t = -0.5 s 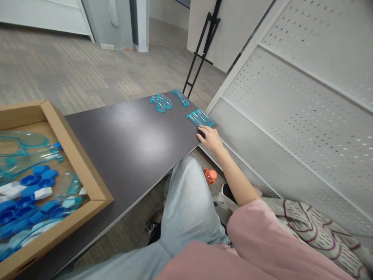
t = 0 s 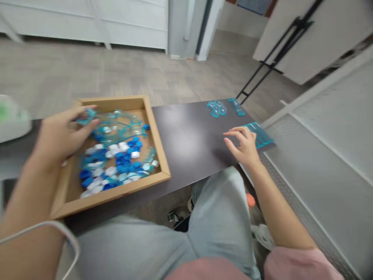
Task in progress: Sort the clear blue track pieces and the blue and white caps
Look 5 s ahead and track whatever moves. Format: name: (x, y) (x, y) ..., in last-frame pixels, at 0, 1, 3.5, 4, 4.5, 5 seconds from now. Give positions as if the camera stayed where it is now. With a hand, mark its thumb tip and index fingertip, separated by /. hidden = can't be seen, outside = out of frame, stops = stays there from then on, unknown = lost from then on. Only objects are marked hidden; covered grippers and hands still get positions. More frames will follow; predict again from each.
straight clear blue track piece: (120, 117) (94, 111) (241, 139) stops
right hand: (224, 139)/(222, 136) (125, 134)/(117, 110) (246, 150)/(245, 144) (244, 149)/(246, 143) (245, 150)/(250, 142) (169, 140)/(167, 133)

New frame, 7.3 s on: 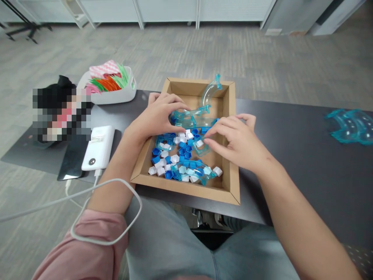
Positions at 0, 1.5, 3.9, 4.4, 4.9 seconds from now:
curved clear blue track piece: (188, 117) (170, 91) (316, 122) (317, 121) (322, 123)
left hand: (187, 131)/(189, 113) (156, 70)/(174, 85) unknown
right hand: (206, 138)/(206, 140) (211, 130)/(210, 121) (310, 135)/(311, 131) (309, 133)/(312, 132) (312, 135)/(319, 135)

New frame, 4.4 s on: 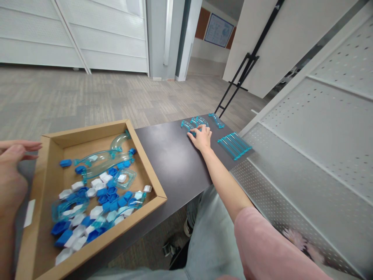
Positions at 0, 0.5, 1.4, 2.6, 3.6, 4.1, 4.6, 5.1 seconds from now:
square clear blue track piece: (124, 179) (124, 179) (126, 178) (118, 146) (179, 141) (216, 149) (219, 148) (197, 162)
right hand: (188, 133)/(190, 132) (190, 133)/(193, 132) (117, 192)/(119, 180) (131, 138)/(125, 146) (177, 142)/(180, 136) (212, 149)/(218, 145) (212, 149)/(223, 141) (96, 204)/(80, 190)

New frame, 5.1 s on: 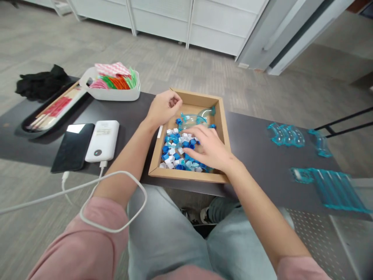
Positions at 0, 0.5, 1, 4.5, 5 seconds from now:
square clear blue track piece: (172, 139) (172, 139) (172, 139) (305, 189) (314, 191)
left hand: (178, 103)/(179, 104) (176, 101)/(176, 102) (177, 109)/(168, 91) unknown
right hand: (186, 151)/(182, 135) (174, 149)/(173, 150) (175, 150)/(174, 143) (298, 191)/(307, 187) (304, 189)/(315, 183)

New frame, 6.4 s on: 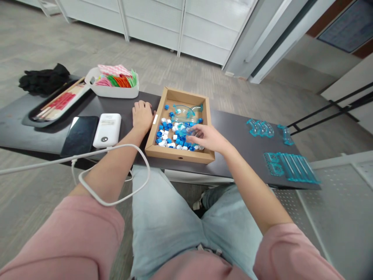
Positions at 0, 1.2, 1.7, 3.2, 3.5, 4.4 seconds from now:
curved clear blue track piece: (188, 132) (239, 129) (246, 125) stops
curved clear blue track piece: (196, 109) (196, 109) (196, 109) (188, 97) (190, 95) (181, 106)
left hand: (152, 111)/(151, 107) (152, 106)/(145, 105) (148, 107)/(143, 107) (147, 110)/(147, 107) stops
right hand: (187, 138)/(188, 134) (233, 141)/(235, 132) (234, 136)/(241, 127) (196, 103)/(192, 103) (196, 103)/(193, 97) (186, 116)/(186, 112)

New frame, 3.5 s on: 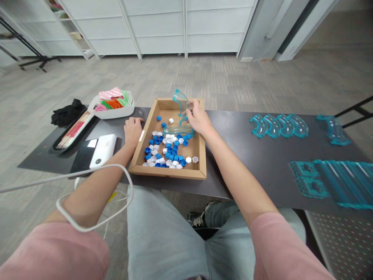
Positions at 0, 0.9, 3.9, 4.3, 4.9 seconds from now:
curved clear blue track piece: (182, 101) (174, 115) stops
long slightly bent clear blue track piece: (178, 131) (176, 121) (327, 131) stops
right hand: (186, 109)/(184, 103) (177, 126)/(177, 121) outside (275, 120)/(275, 116) (185, 122)/(185, 115)

